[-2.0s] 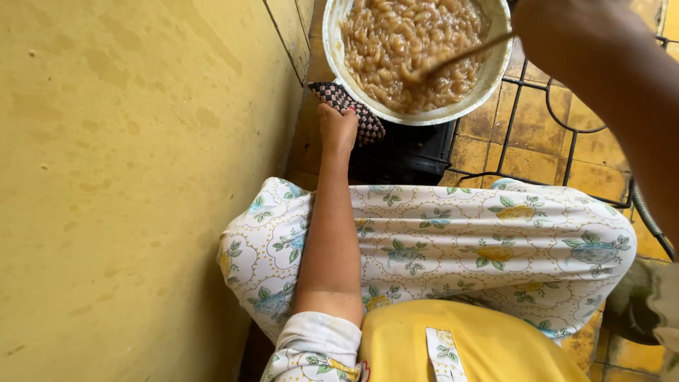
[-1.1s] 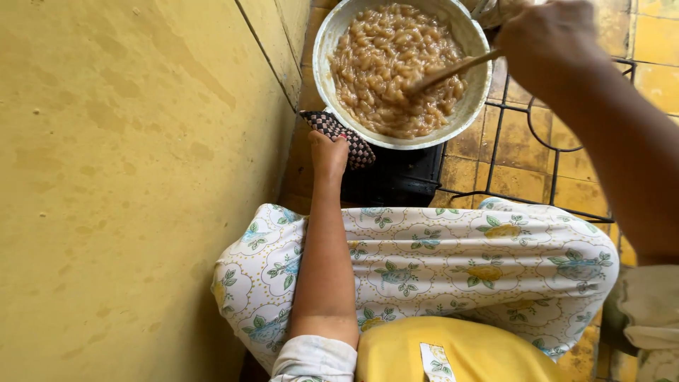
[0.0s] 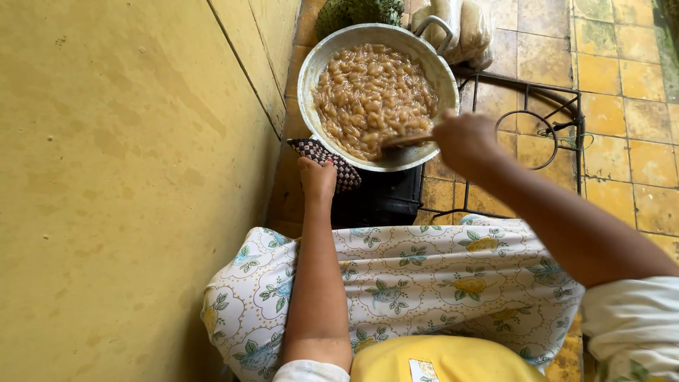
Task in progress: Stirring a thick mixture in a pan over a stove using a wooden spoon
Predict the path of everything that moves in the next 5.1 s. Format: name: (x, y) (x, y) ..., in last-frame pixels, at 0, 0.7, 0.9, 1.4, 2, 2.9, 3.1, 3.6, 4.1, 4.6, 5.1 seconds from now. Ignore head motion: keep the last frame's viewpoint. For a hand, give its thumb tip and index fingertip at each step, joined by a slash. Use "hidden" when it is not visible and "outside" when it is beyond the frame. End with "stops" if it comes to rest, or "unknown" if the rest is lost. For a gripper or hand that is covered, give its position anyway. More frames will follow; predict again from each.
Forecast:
wooden spoon: (412, 140) (420, 141) (383, 141) (397, 120) (362, 100) (376, 115) (380, 144) (379, 106) (385, 138) (404, 133) (394, 111)
right hand: (455, 136)/(457, 139) (475, 124)/(480, 129) (418, 143)/(424, 142) (432, 117)/(439, 112) (386, 109)/(396, 116) (416, 113)/(420, 119) (417, 136)/(427, 143) (406, 110)/(422, 109) (415, 145)/(419, 146) (465, 121)/(466, 125) (419, 122)/(423, 120)

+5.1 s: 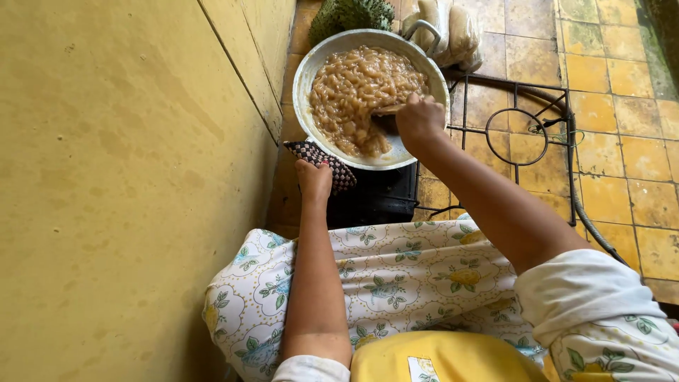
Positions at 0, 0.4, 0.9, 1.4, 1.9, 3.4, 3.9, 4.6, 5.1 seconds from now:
wooden spoon: (390, 110) (425, 129) (397, 108) (381, 128) (405, 135) (369, 128) (349, 99) (371, 103) (417, 142)
right hand: (415, 120)/(418, 118) (469, 118)/(476, 122) (430, 110)/(432, 108) (409, 135)/(415, 137) (452, 123)/(453, 126) (408, 127)/(412, 134) (379, 102)/(383, 107) (398, 112)/(406, 116) (469, 136)/(482, 141)

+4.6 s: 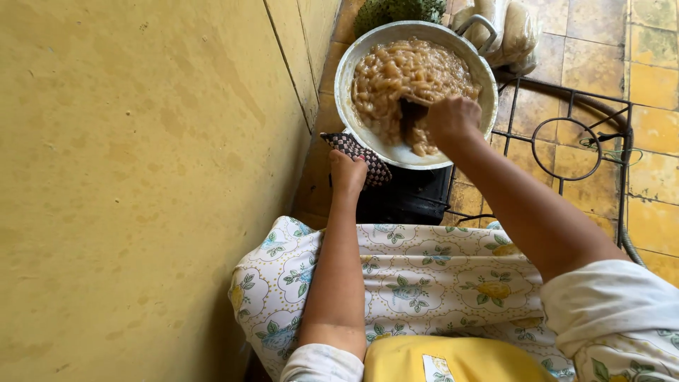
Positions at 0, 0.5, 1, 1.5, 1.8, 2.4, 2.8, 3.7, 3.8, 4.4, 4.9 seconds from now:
wooden spoon: (416, 104) (464, 150) (452, 114) (448, 107) (460, 115) (434, 108) (459, 157) (409, 144) (399, 123) (397, 141) (410, 106)
right hand: (443, 116)/(450, 122) (522, 150)/(535, 157) (503, 106)/(518, 115) (474, 118)/(478, 118) (517, 115)/(522, 115) (462, 107)/(468, 94) (534, 155)/(540, 155) (453, 153)/(454, 161) (434, 135)/(437, 142) (438, 149)/(447, 153) (449, 111)/(453, 115)

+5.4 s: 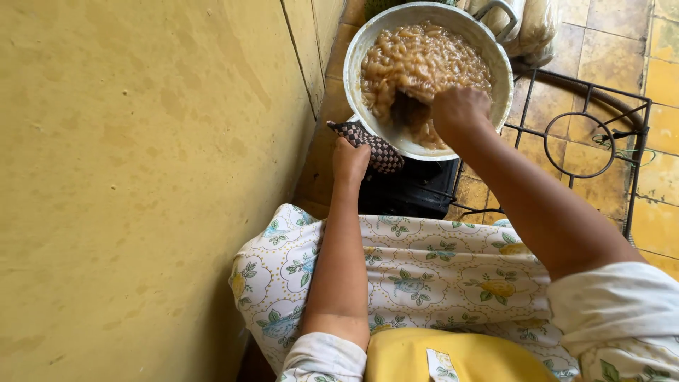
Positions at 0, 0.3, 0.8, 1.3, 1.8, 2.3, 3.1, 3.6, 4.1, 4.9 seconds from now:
wooden spoon: (415, 99) (432, 103) (435, 118) (478, 118) (455, 85) (523, 107) (513, 113) (491, 88) (464, 111) (446, 121)
right hand: (455, 112)/(460, 119) (467, 104)/(473, 106) (472, 128)/(477, 130) (561, 107)/(562, 113) (465, 107)/(489, 101) (567, 115)/(562, 108) (560, 119)/(550, 113) (536, 93)/(525, 85) (496, 119)/(483, 116) (488, 132)/(484, 128)

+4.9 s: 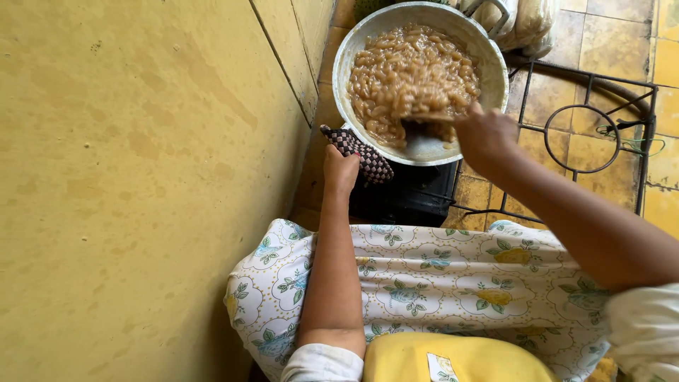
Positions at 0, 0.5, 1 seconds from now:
wooden spoon: (433, 121) (448, 111) (400, 86)
right hand: (476, 129)/(472, 125) (513, 106)/(516, 109) (427, 100)/(434, 107)

